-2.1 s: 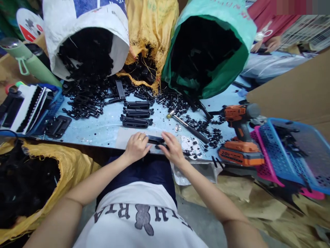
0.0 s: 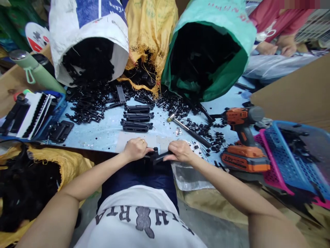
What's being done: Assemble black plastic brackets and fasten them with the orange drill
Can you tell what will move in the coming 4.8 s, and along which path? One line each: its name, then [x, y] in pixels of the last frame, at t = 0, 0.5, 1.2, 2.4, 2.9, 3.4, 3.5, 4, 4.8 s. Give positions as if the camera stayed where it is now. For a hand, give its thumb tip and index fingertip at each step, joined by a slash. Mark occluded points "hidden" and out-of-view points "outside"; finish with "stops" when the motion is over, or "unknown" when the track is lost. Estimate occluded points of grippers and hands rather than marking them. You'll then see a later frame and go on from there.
black plastic hinged bracket: [157, 156] [157, 176] [126, 107] [143, 103] stops
black plastic hinged bracket: hidden hidden hidden [149, 153] [142, 148] [158, 144] [160, 145] [158, 141] [151, 144]
bunch of thin grey strips: [121, 94] [121, 94] [115, 88] [166, 146] [161, 145] hidden hidden hidden hidden
left hand: [153, 152]/[146, 150] [141, 184]/[155, 160] [123, 110]/[124, 107] [145, 158]/[144, 160] [141, 148]/[137, 150] [151, 142]/[154, 134] [152, 143]/[155, 135] [152, 141]/[155, 132] [150, 146]/[154, 139]
right hand: [165, 161]/[173, 154] [133, 155]/[132, 146] [115, 93]/[123, 87] [153, 156]/[155, 152] [156, 151]/[157, 140] [161, 138]/[158, 131] [160, 141]/[156, 132] [157, 146]/[156, 132] [185, 118]/[189, 116]

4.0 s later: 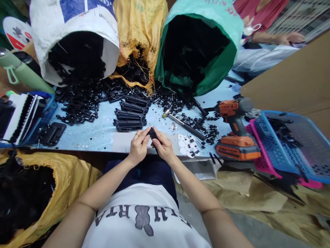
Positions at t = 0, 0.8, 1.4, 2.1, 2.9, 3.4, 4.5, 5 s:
black plastic hinged bracket: [153, 136] [147, 139] [154, 144] [155, 142] [155, 142] [149, 142] [155, 145] [157, 149]
left hand: [148, 137]/[151, 128] [147, 142]/[150, 135] [158, 153]/[154, 139] [164, 115]/[165, 112] [138, 127]/[138, 119] [132, 132]/[133, 127] [155, 151]/[155, 139] [152, 144]/[145, 143]
right hand: [153, 141]/[151, 128] [179, 113]/[183, 110] [160, 151]/[163, 148] [164, 149]/[167, 145] [180, 116]/[178, 112] [160, 140]/[161, 141] [162, 150]/[159, 140] [162, 153]/[172, 149]

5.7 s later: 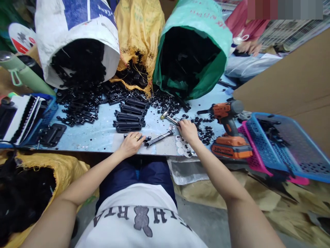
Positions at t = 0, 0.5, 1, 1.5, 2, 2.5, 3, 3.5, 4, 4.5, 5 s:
orange cordless drill: [229, 127] [229, 127] [229, 127] [229, 127] [229, 127] [227, 131] [200, 116] [171, 100] [140, 83] [135, 88] [132, 97]
small hammer with black handle: [178, 125] [172, 141] [192, 127] stops
black plastic hinged bracket: [148, 141] [148, 142] [150, 140] [159, 200] [130, 137] [123, 137] stops
left hand: [143, 142]/[145, 138] [139, 143]/[145, 138] [144, 138]/[138, 137] [142, 181]/[150, 185] [130, 140]/[131, 133] [143, 109]/[139, 104] [149, 116]/[142, 106] [150, 117]/[142, 107] [150, 117]/[143, 107] [149, 122]/[141, 110] [146, 130]/[139, 118]
right hand: [176, 126]/[178, 125] [173, 146]/[169, 139] [161, 137]/[164, 130] [163, 185]/[155, 176] [203, 126]/[212, 118] [213, 117]/[219, 121] unknown

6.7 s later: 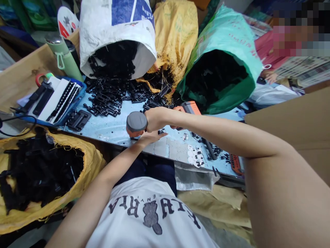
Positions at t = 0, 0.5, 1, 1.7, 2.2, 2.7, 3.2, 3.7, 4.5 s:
orange cordless drill: [159, 121] [199, 103] [199, 98] [196, 107] [196, 114] [199, 123] [197, 133] [250, 150] [248, 153]
left hand: [167, 134]/[161, 124] [159, 115]/[159, 108] [158, 115]/[158, 108] [158, 115]/[159, 108] [161, 132]/[155, 122] [156, 143]/[156, 128] [155, 143]/[156, 131] [158, 144]/[157, 128] [142, 135]/[140, 131]
right hand: [151, 131]/[151, 128] [181, 107]/[183, 106] [184, 107]/[186, 105] [182, 113]/[182, 113] [180, 121]/[179, 119] [183, 132]/[181, 129] [180, 141]/[178, 138] [231, 137]/[235, 136] [167, 112]/[164, 107]

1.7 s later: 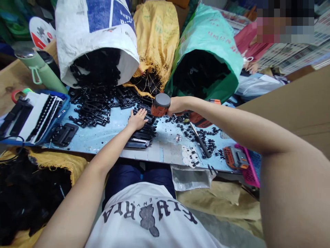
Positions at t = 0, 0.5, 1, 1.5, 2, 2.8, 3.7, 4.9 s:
orange cordless drill: [180, 110] [181, 116] [184, 125] [180, 135] [232, 145] stops
stack of black plastic brackets: [144, 125] [144, 125] [144, 125] [144, 125] [144, 125] [144, 126] [139, 137] [15, 200]
yellow woven sack of black brackets: [37, 195] [37, 195] [37, 195] [37, 195] [37, 195] [37, 195] [37, 195] [50, 188]
left hand: [148, 119]/[147, 111] [151, 137]/[145, 126] [147, 148]/[146, 133] [146, 148]/[147, 136] [149, 149]/[147, 132] [131, 143]/[129, 139] [137, 139]/[133, 135] outside
right hand: [169, 117]/[169, 115] [168, 125]/[167, 122] [171, 136]/[169, 133] [168, 147]/[167, 143] [220, 135]/[223, 133] [156, 115]/[153, 111] [141, 134]/[138, 122] [57, 168]/[62, 167]

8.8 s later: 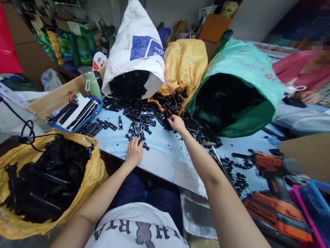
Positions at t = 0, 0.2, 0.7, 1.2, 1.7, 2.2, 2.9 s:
black plastic channel piece: [168, 118] [168, 133] [183, 151] [176, 157] [178, 163] [173, 157] [188, 170]
black plastic link arm: [142, 143] [141, 143] [154, 155] [161, 155] [168, 157] [169, 153] [200, 167]
left hand: [140, 148]/[144, 141] [139, 144]/[144, 141] [152, 158]/[152, 152] [165, 159]/[163, 154] [169, 159]/[172, 152] [168, 156]/[171, 149] [171, 159]/[172, 155]
right hand: [168, 119]/[169, 122] [169, 131]/[169, 130] [179, 154]/[182, 147] [175, 157]/[174, 149] [176, 159]/[174, 149] [169, 160]/[170, 147] [188, 159]/[179, 151]

